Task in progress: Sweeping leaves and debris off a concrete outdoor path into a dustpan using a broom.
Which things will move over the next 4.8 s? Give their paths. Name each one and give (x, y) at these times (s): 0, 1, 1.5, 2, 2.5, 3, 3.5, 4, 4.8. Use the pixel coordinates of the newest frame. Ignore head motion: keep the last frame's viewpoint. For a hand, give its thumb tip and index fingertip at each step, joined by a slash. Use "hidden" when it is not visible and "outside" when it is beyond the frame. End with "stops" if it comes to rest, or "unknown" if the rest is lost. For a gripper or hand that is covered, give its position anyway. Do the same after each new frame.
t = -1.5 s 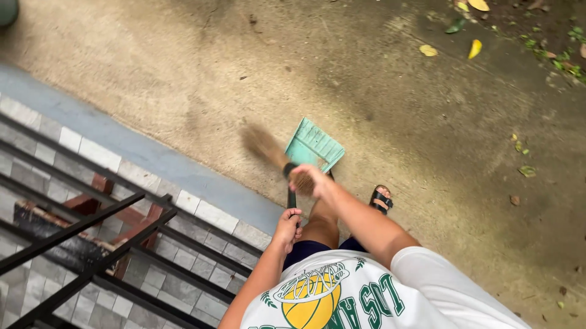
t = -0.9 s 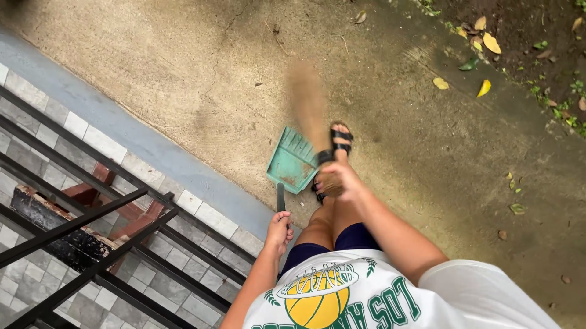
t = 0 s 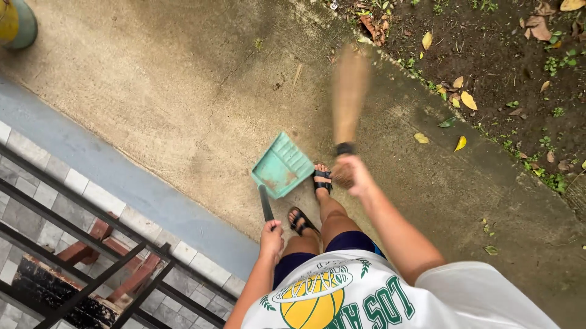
brown stick broom: (347, 114) (233, 74) (355, 15) outside outside outside outside outside outside
mint green dustpan with black handle: (280, 169) (278, 92) (212, 60) outside outside outside outside outside outside
left hand: (280, 225)/(280, 222) (236, 153)/(237, 149) (189, 110)/(189, 109) (180, 34)/(179, 32) outside outside outside outside outside
right hand: (341, 159)/(340, 159) (253, 104)/(250, 109) (333, 42)/(328, 48) outside outside outside outside outside outside

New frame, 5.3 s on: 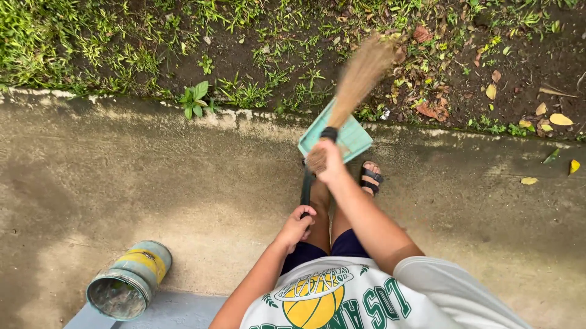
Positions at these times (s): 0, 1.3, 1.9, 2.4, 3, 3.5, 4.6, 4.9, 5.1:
brown stick broom: (348, 101) (509, 53) outside outside outside outside outside outside outside
mint green dustpan with black handle: (342, 140) (357, 51) (329, 19) outside outside outside outside outside (345, 2)
left hand: (312, 221)/(314, 215) (330, 123)/(331, 119) (306, 56)/(308, 59) (299, 40)/(301, 39) (313, 17)/(314, 15) (315, 8)/(316, 7) (308, 22)/(308, 20) (306, 26)/(305, 23) (301, 31)/(301, 29)
right hand: (319, 142)/(317, 144) (453, 88)/(450, 89) outside/(377, 8) outside outside outside outside (434, 11)/(425, 12) (405, 29)/(398, 31)

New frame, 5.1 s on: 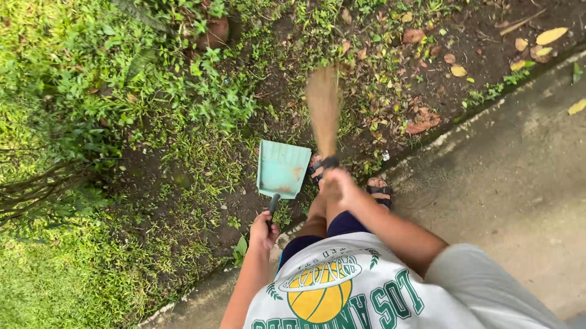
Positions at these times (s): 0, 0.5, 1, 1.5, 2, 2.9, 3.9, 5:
brown stick broom: (326, 130) (343, 131) (340, 133) (308, 151) (330, 133) (337, 125) (400, 2) outside
mint green dustpan with black handle: (282, 171) (285, 177) (291, 171) (295, 172) (295, 170) (295, 174) (311, 91) (325, 53)
left hand: (269, 215)/(268, 212) (272, 218)/(271, 214) (275, 212)/(274, 209) (280, 207)/(280, 204) (278, 209)/(277, 205) (275, 201)/(276, 200) (298, 129)/(298, 128) (313, 97)/(312, 96)
right hand: (330, 174)/(327, 176) (343, 171)/(339, 172) (351, 162)/(346, 163) (327, 179)/(322, 181) (336, 176)/(332, 178) (353, 144)/(352, 147) (385, 55)/(379, 56) outside

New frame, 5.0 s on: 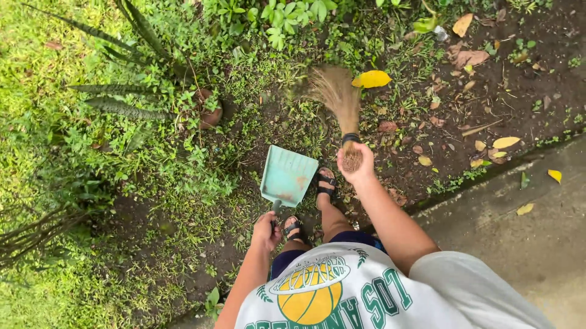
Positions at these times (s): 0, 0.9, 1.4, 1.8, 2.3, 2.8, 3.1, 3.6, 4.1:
brown stick broom: (346, 116) (365, 147) (382, 154) (370, 128) (268, 117) (235, 120) (227, 94) (228, 94) (243, 76)
mint green dustpan with black handle: (287, 177) (305, 173) (306, 175) (310, 170) (304, 159) (267, 145) (255, 142) (253, 143) (266, 137)
left hand: (273, 215)/(273, 213) (282, 211)/(282, 208) (288, 212)/(288, 208) (286, 210)/(288, 206) (267, 199)/(268, 197) (240, 188)/(242, 190) (229, 183)/(231, 184) (230, 182)/(233, 178) (232, 178)/(233, 174)
right hand: (355, 144)/(345, 145) (349, 188)/(344, 190) (366, 183)/(362, 183) (372, 158)/(363, 161) (287, 148)/(281, 153) (224, 162)/(222, 165) (237, 124)/(234, 127) (241, 123)/(241, 125) (243, 117)/(240, 117)

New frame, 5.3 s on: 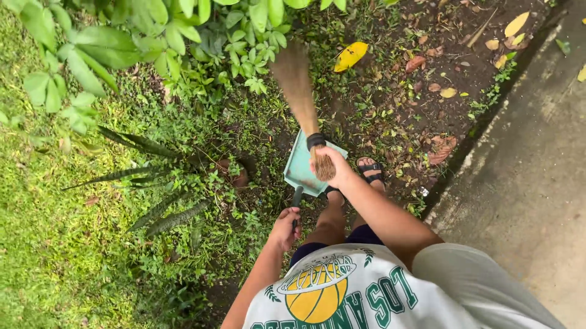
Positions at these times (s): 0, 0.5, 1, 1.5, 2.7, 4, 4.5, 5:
brown stick broom: (304, 110) (332, 98) (389, 107) (444, 136) (474, 193) (450, 249) (459, 176) (449, 233)
mint green dustpan with black handle: (306, 165) (310, 158) (317, 165) (335, 169) (428, 184) (440, 156) (429, 149) (435, 137)
left hand: (296, 213)/(297, 210) (296, 213)/(296, 208) (294, 210)/(294, 207) (307, 205)/(307, 201) (385, 180)/(385, 177) (400, 150)/(400, 148) (393, 144)/(394, 143) (394, 132)/(395, 135)
right hand: (320, 150)/(315, 151) (332, 144)/(328, 147) (373, 151)/(369, 153) (413, 174)/(409, 175) (443, 221)/(436, 218) (433, 249)/(428, 245) (434, 194)/(427, 190) (440, 224)/(433, 220)

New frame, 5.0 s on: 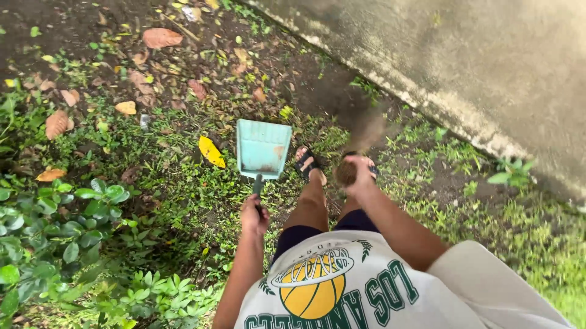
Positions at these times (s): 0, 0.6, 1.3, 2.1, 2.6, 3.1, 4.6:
brown stick broom: (360, 146) (236, 72) (320, 101) (264, 102) (245, 106) (303, 100) (245, 178)
mint green dustpan with black handle: (262, 151) (248, 152) (218, 153) (319, 168) (338, 153) (332, 160) (242, 119)
left hand: (254, 199)/(256, 196) (255, 202)/(254, 196) (295, 182)/(295, 181) (370, 187)/(369, 186) (385, 173)/(382, 173) (371, 173)/(369, 174) (302, 152)/(300, 151)
right hand: (349, 157)/(345, 160) (275, 109)/(275, 116) (358, 95)/(360, 98) (310, 102)/(312, 103) (274, 106)/(279, 107) (314, 78)/(321, 81) (257, 161)/(265, 162)

